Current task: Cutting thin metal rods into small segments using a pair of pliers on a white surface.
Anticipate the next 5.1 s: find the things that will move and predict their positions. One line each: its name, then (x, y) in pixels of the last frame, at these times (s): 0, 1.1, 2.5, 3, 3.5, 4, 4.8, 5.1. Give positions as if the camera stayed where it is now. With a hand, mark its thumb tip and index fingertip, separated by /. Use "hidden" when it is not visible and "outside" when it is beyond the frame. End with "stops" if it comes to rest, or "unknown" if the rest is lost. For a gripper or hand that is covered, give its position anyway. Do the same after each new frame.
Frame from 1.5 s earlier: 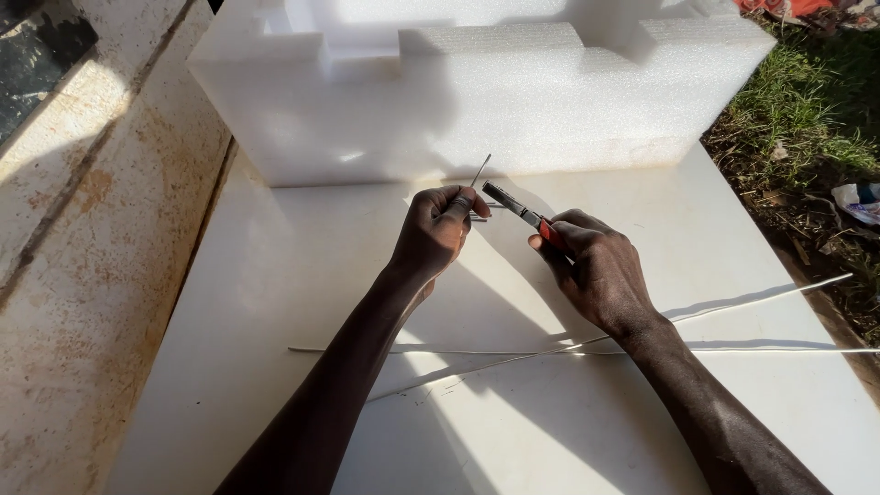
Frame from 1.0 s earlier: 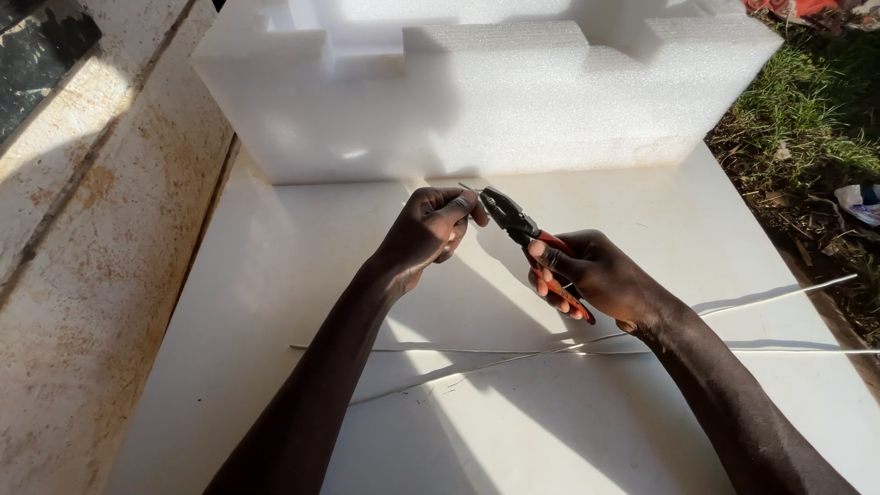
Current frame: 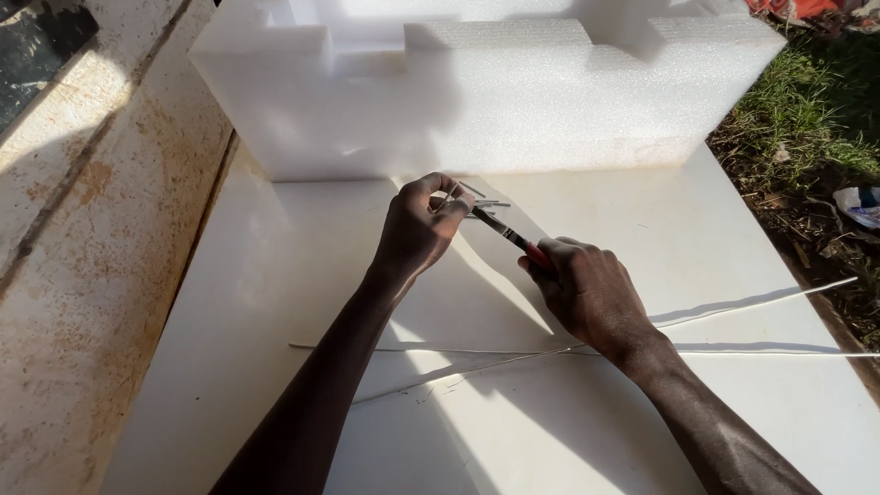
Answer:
red-handled pliers: (527, 247) (535, 249) (543, 228) stops
short thin metal rod: (451, 195) (452, 204) (485, 212) (489, 217) (497, 206) (498, 212) (502, 206) (504, 208)
left hand: (464, 202)/(467, 205) (448, 221)/(441, 201) (484, 204)/(498, 213) (487, 214)/(503, 221) (492, 212)/(510, 219) (493, 205)/(515, 219) (497, 213)/(514, 222) (497, 217)/(516, 228)
right hand: (531, 267)/(545, 279) (532, 262)/(551, 281) (538, 245)/(552, 266) stops

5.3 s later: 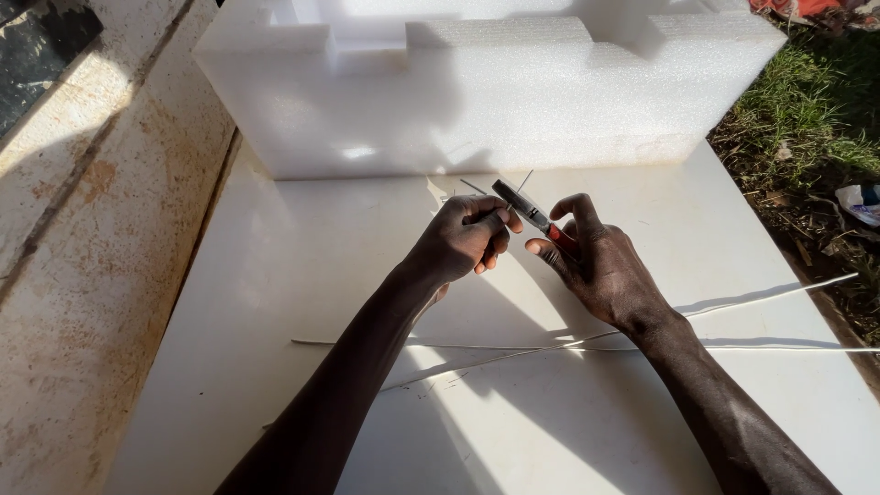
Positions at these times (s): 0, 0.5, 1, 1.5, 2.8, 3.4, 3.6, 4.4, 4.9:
red-handled pliers: (546, 227) (545, 221) (542, 224) (546, 215) (520, 235) (543, 219) (568, 218) (579, 232) (579, 232)
short thin metal rod: (509, 206) (514, 203) (504, 202) (486, 188) (434, 192) (427, 189) (427, 191) (425, 190) (433, 191)
left hand: (502, 215)/(519, 227) (504, 214)/(521, 225) (493, 211)/(510, 226) (474, 197)/(490, 215) (432, 198)/(450, 193) (429, 194)/(440, 192) (428, 200)/(438, 197) (424, 202)/(439, 199) (430, 205)/(446, 202)
right hand: (535, 244)/(559, 225) (542, 234)/(553, 244) (540, 239)/(561, 257) (541, 235)/(558, 261) (529, 259)/(545, 262) (542, 236)/(560, 247) (567, 237)/(587, 245) (482, 224)/(504, 202) (481, 214)/(480, 210)

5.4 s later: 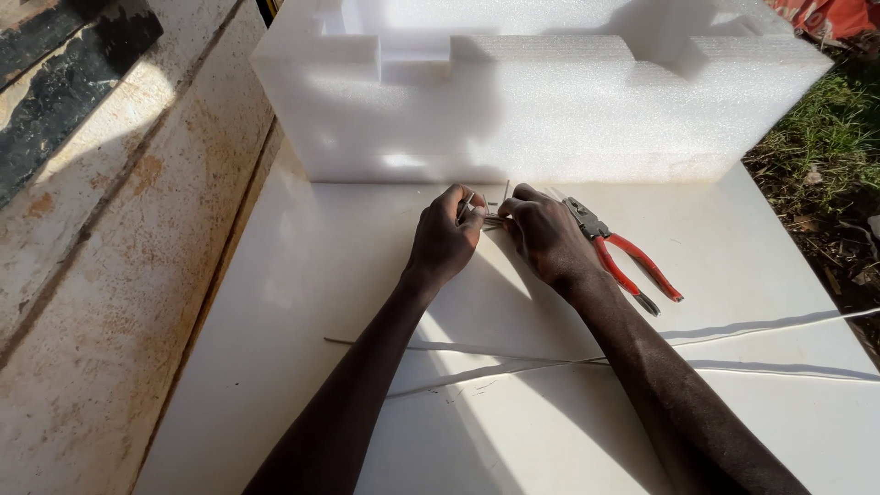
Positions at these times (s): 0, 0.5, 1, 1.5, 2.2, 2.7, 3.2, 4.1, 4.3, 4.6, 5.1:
short thin metal rod: (467, 203) (471, 206) (475, 208) (479, 210) (476, 202) (426, 181) (425, 191) hidden hidden hidden hidden
bunch of small cut rod segments: (495, 219) (495, 219) (492, 220) (506, 211) (523, 185) (534, 230) (574, 258) (585, 237) (587, 232) (591, 226) (569, 200)
left hand: (477, 216)/(483, 212) (483, 227)/(486, 215) (483, 223)/(486, 218) (478, 221)/(482, 206) (479, 205)/(485, 217) (429, 177)/(441, 195) (428, 178)/(435, 181) (485, 274)/(478, 277) (478, 260)/(475, 267) (450, 205)/(454, 207) (474, 188)/(469, 209)
right hand: (506, 228)/(506, 225) (506, 229)/(500, 227) (500, 229)/(497, 227) (513, 213)/(505, 210) (521, 193)/(513, 195) (525, 203)/(524, 229) (558, 199)/(567, 235) (524, 263)/(513, 258) (505, 268)/(515, 267) (592, 208)/(583, 206) (543, 208)/(546, 215)

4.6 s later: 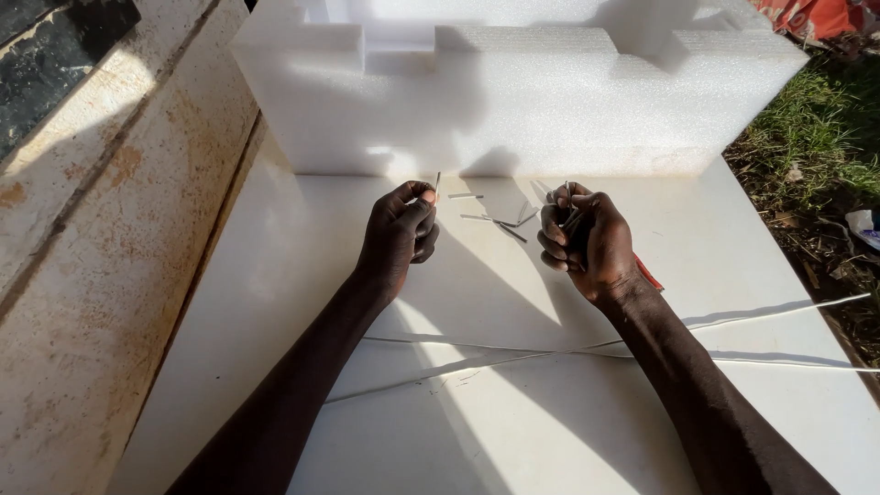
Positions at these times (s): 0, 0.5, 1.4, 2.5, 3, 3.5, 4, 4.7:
bunch of small cut rod segments: (571, 220) (549, 195) hidden hidden hidden hidden (559, 209) hidden
left hand: (430, 199)/(434, 201) (455, 182)/(449, 203) (470, 216)/(468, 220) (470, 217)/(471, 223) (475, 214)/(474, 216) (476, 213)/(476, 222) (473, 215)/(472, 226) (453, 168)/(463, 178)
right hand: (571, 202)/(562, 201) (523, 202)/(526, 209) (528, 226)/(537, 225) (532, 220)/(538, 220) (544, 171)/(552, 198) (525, 226)/(522, 221) (548, 167)/(548, 191) (526, 190)/(532, 199)

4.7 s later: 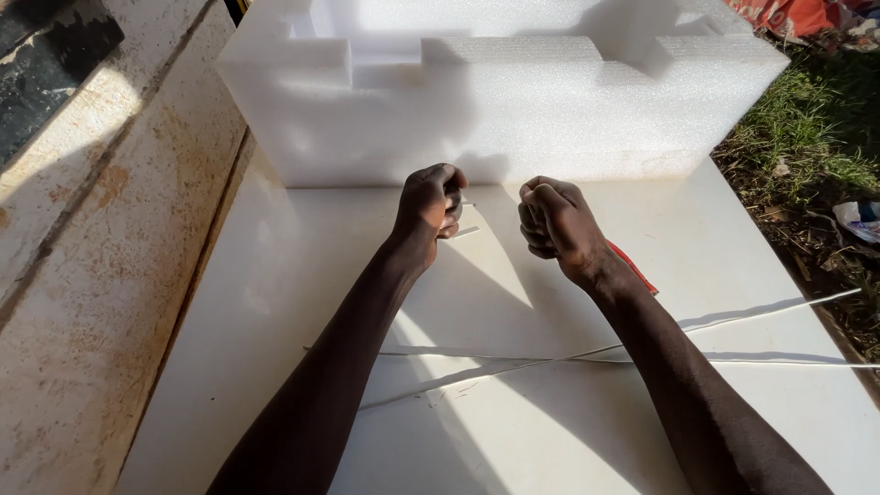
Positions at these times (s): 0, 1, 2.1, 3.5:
long thin white rod: (591, 352) (591, 352) (591, 352) (527, 292)
left hand: (451, 177)/(461, 186) (398, 165)/(403, 176) outside (491, 327)/(501, 334)
right hand: (524, 197)/(530, 206) (493, 168)/(481, 175) outside (648, 261)/(658, 242)

